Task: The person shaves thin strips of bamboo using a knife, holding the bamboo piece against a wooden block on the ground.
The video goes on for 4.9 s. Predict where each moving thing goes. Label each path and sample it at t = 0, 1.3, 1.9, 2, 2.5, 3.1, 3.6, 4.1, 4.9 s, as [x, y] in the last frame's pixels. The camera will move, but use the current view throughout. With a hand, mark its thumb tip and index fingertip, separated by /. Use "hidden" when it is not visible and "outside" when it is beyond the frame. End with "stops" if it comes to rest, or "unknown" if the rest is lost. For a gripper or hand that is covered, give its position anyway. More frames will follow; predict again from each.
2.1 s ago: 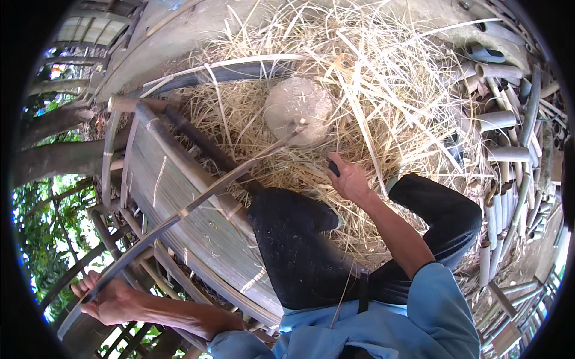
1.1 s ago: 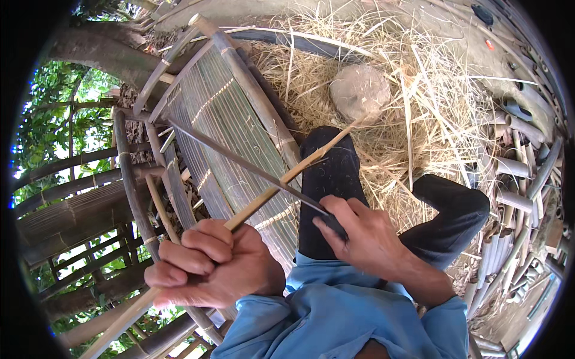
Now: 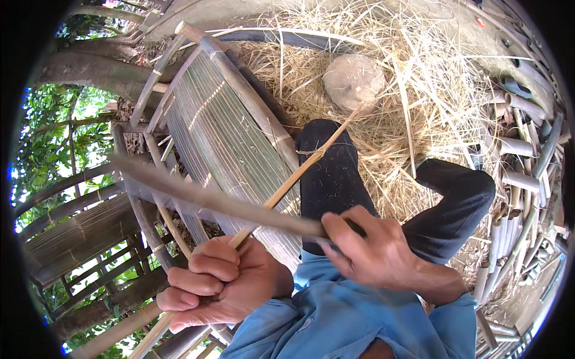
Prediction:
long thin bamboo strip: [283, 190] [297, 162] [287, 163] [287, 164] [287, 166] [292, 161] [301, 154] [294, 159] [292, 160]
long knife with black handle: [238, 208] [312, 164] [383, 129] [364, 113] [246, 195] [314, 164] [388, 129] [347, 130] [362, 131]
left hand: [171, 335]/[191, 297] [146, 304]/[175, 284] [129, 287]/[153, 281] [129, 300]/[157, 289] [156, 313]/[187, 291] [150, 303]/[182, 286] [137, 305]/[168, 282] [128, 299]/[168, 284] [122, 291]/[156, 278]
right hand: [334, 233]/[331, 214] [349, 179]/[350, 167] [386, 138]/[390, 131] [381, 142]/[385, 134] [334, 220]/[327, 203] [351, 177]/[356, 168] [390, 140]/[393, 135] [366, 153]/[370, 146] [376, 146]/[379, 141]

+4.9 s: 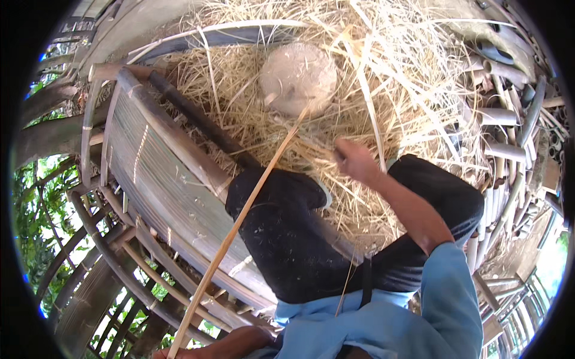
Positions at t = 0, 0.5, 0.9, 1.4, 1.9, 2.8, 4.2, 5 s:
long thin bamboo strip: [238, 223] [243, 217] [209, 261] [216, 318] [225, 308] [231, 313] [233, 272] [243, 239]
long knife with black handle: [319, 140] [342, 138] [322, 112] [216, 280] [199, 317] [228, 285] [266, 198] [354, 124]
right hand: [338, 155]/[341, 149] [347, 146]/[348, 139] [345, 150]/[352, 139] [289, 302]/[292, 295] [281, 322]/[269, 317] [298, 284]/[297, 277] [317, 225]/[321, 218] [366, 144]/[366, 132]

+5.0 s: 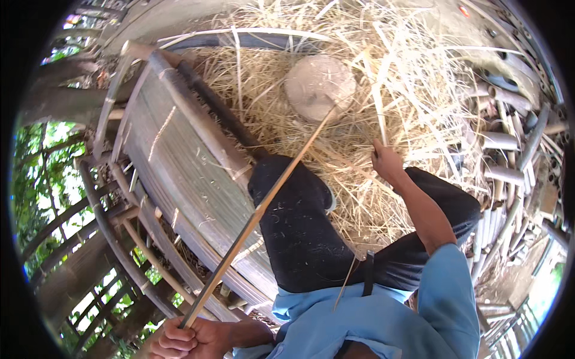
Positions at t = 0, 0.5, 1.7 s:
long thin bamboo strip: [257, 215] [251, 237] [255, 216]
long knife with black handle: [361, 133] [213, 286] [359, 148]
right hand: [371, 152]/[372, 141] [294, 273]/[293, 264] [364, 156]/[367, 149]

